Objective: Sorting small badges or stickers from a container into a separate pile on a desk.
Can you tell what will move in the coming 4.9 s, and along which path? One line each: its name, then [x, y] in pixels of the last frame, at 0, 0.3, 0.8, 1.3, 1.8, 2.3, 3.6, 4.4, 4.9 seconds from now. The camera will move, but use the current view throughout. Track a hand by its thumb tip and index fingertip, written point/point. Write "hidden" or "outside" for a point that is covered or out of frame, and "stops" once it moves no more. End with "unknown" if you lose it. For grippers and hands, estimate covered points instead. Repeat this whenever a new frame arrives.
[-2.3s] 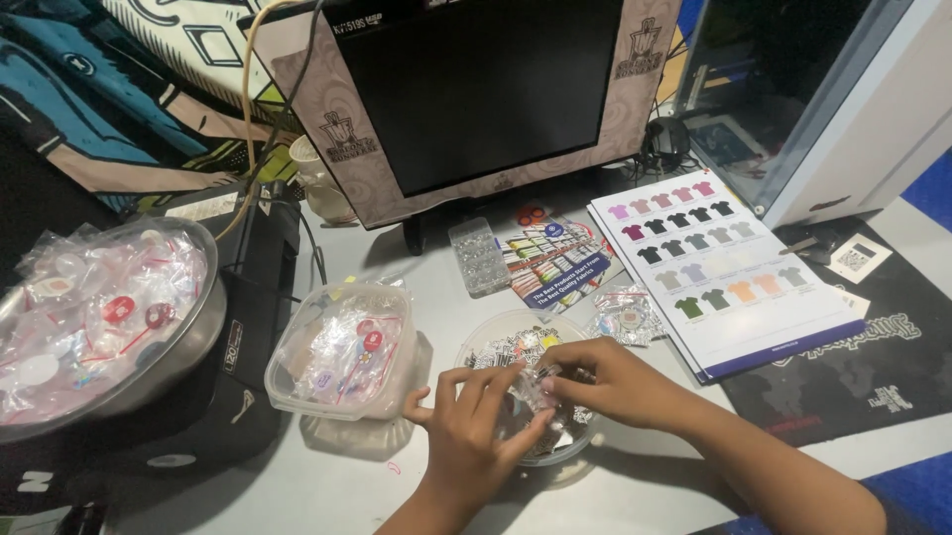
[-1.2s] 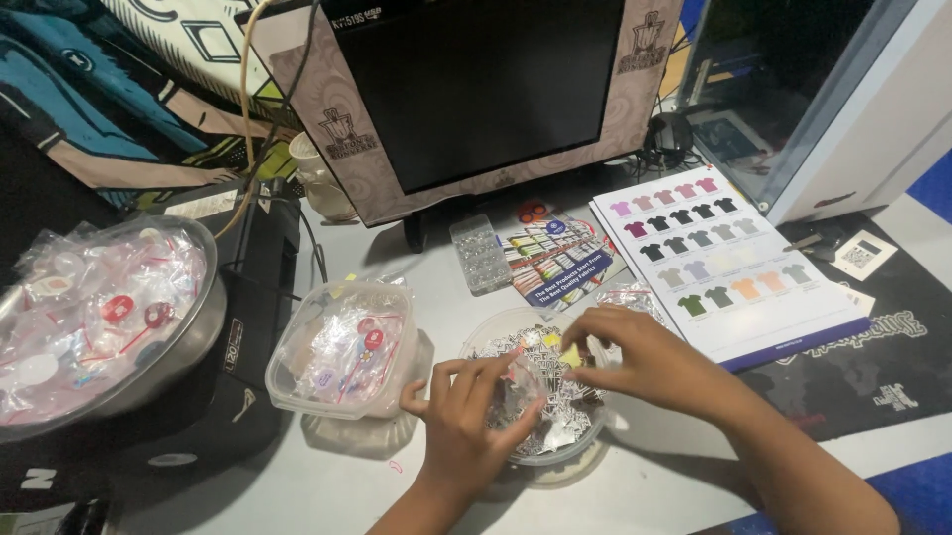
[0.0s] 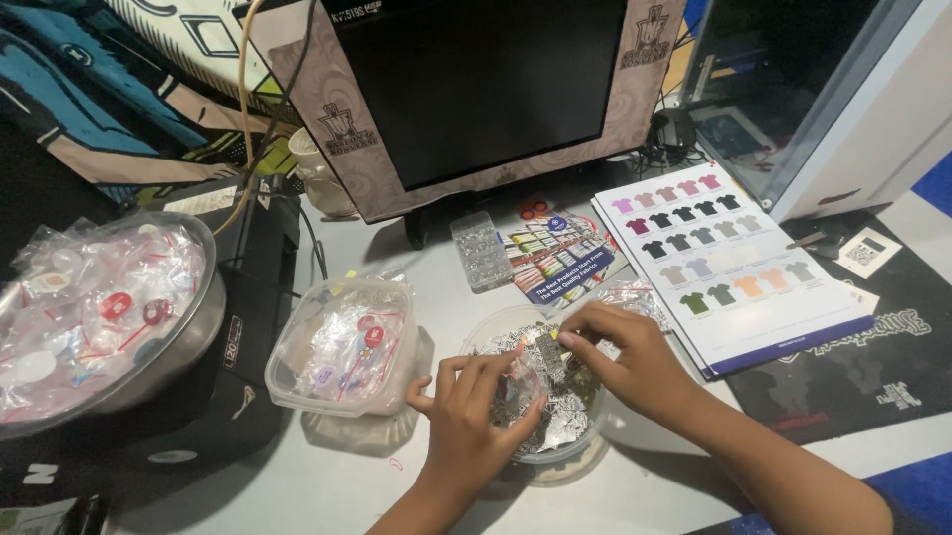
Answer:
small clear plastic bag with blue badge: [518, 389] [519, 394] [528, 398] [537, 401] [536, 398] [537, 403] [541, 401] [537, 368] [544, 371]
black-and-white printed sticker: [549, 354] [546, 376] [534, 389] [543, 394] hidden hidden hidden hidden hidden
left hand: [539, 398]/[521, 354] [541, 398]/[521, 357] [548, 408]/[527, 365] [558, 416]/[537, 371] [552, 413]/[529, 368] [559, 416]/[534, 373] [564, 413]/[547, 367] [518, 381]/[517, 360] [533, 389]/[525, 365]
right hand: [561, 340]/[558, 344] [551, 367]/[549, 370] [544, 383]/[543, 373] [548, 386]/[539, 379] [534, 388]/[532, 384] [538, 398]/[547, 393] [534, 397]/[533, 402] [552, 370]/[542, 360] [556, 366]/[552, 365]

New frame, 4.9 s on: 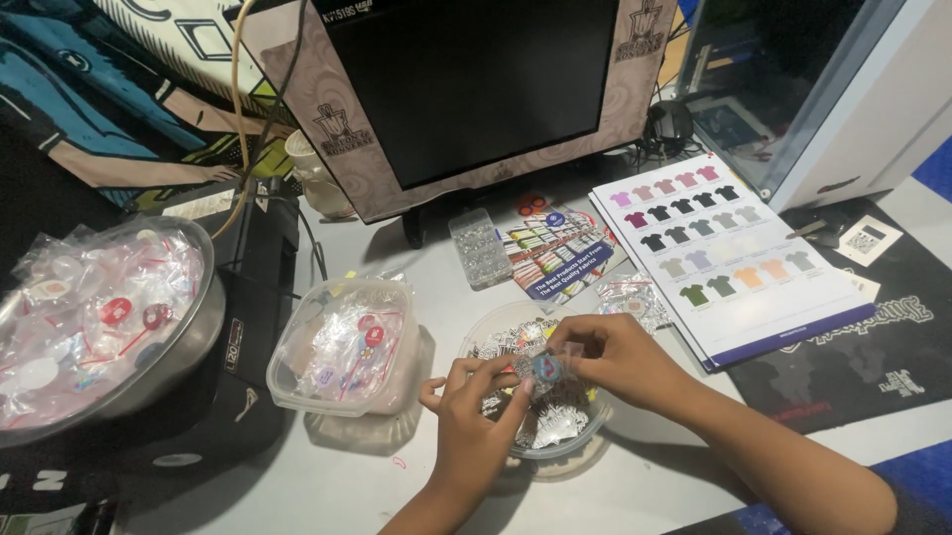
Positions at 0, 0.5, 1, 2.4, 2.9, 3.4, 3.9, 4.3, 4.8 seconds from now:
small clear plastic bag with blue badge: [541, 367] [529, 365] [528, 379] [514, 374] [528, 379] [537, 383] [539, 398] [546, 400] [539, 395]
black-and-white printed sticker: hidden hidden hidden [532, 362] [534, 373] [546, 382] [543, 396] hidden hidden
left hand: [532, 385]/[523, 362] [507, 374]/[500, 355] [534, 394]/[526, 357] [537, 388]/[509, 344] [544, 396]/[522, 352] [547, 401]/[527, 356] [567, 411]/[536, 373] [571, 413]/[539, 373] [567, 409]/[533, 364]
right hand: [553, 362]/[549, 361] [556, 351]/[548, 355] [548, 362]/[539, 354] [542, 359]/[540, 349] [542, 375]/[540, 366] [541, 372]/[536, 362] [545, 390]/[542, 380] [556, 395]/[544, 383] [540, 384]/[543, 380]

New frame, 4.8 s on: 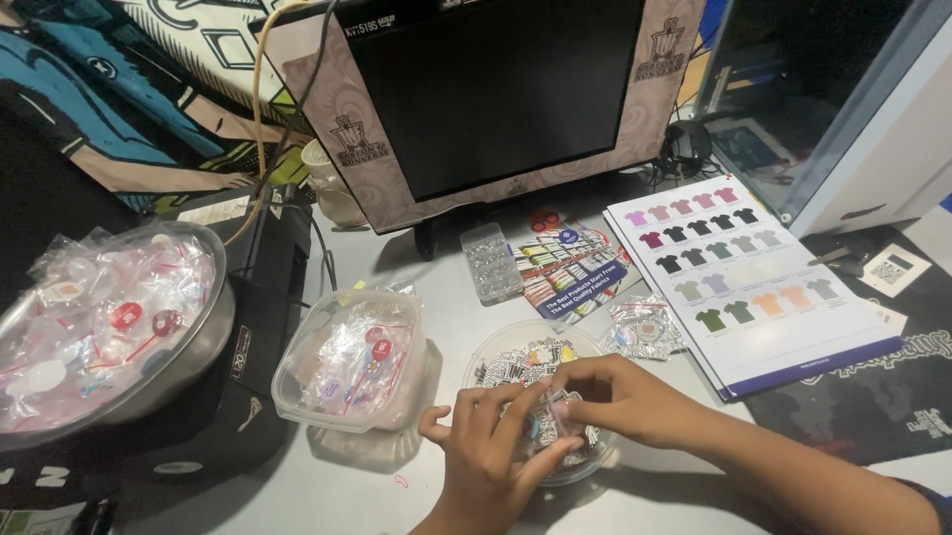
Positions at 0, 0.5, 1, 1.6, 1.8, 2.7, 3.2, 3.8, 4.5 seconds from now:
small clear plastic bag with blue badge: [550, 419] [531, 387] [541, 398] [544, 395] [541, 388] [539, 382] [640, 309] [623, 341] [653, 327]
left hand: [580, 436]/[545, 387] [515, 402]/[508, 362] [529, 402]/[513, 372] [528, 400]/[506, 362] [530, 403]/[511, 359] [515, 399]/[506, 366] [506, 394]/[496, 368] [511, 402]/[514, 387] [409, 359]/[404, 342]
right hand: [552, 408]/[555, 403] [552, 387]/[566, 387] [553, 398]/[573, 389] [560, 387]/[562, 388] [563, 377]/[560, 377] [573, 342]/[559, 371] [641, 282]/[635, 280] [611, 319]/[617, 323] [595, 357]/[583, 330]

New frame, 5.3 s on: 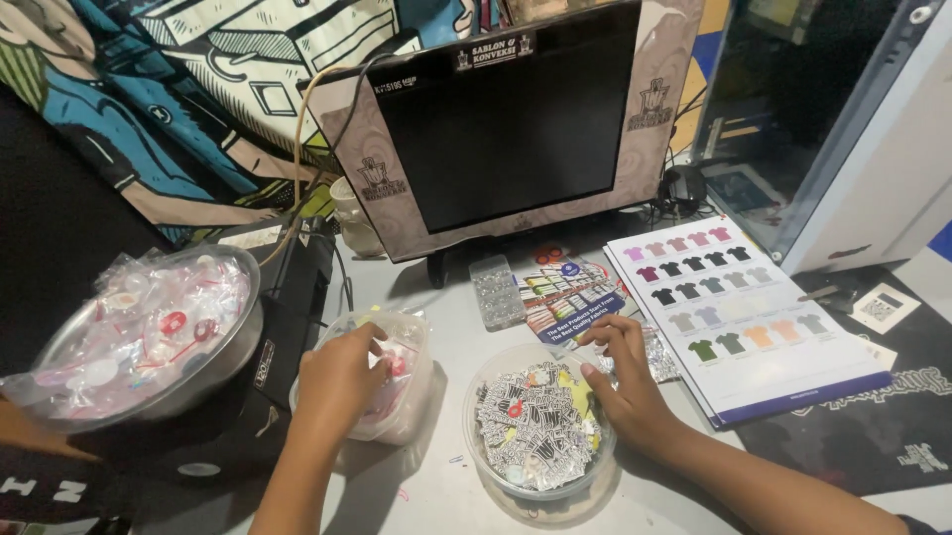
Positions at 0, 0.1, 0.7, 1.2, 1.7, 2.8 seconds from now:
small clear plastic bag with red badge: [394, 364] [399, 360] [407, 341] [531, 405] [530, 409] [526, 426]
left hand: [383, 362]/[381, 345] [394, 349]/[384, 336] [415, 349]/[418, 342] [521, 410]/[522, 404] [552, 433]/[526, 380] [551, 443]/[529, 393]
right hand: [586, 367]/[579, 345] [586, 368]/[579, 346] [584, 366]/[577, 345] [560, 399]/[558, 401] [552, 415]/[568, 418] [548, 443]/[539, 411]

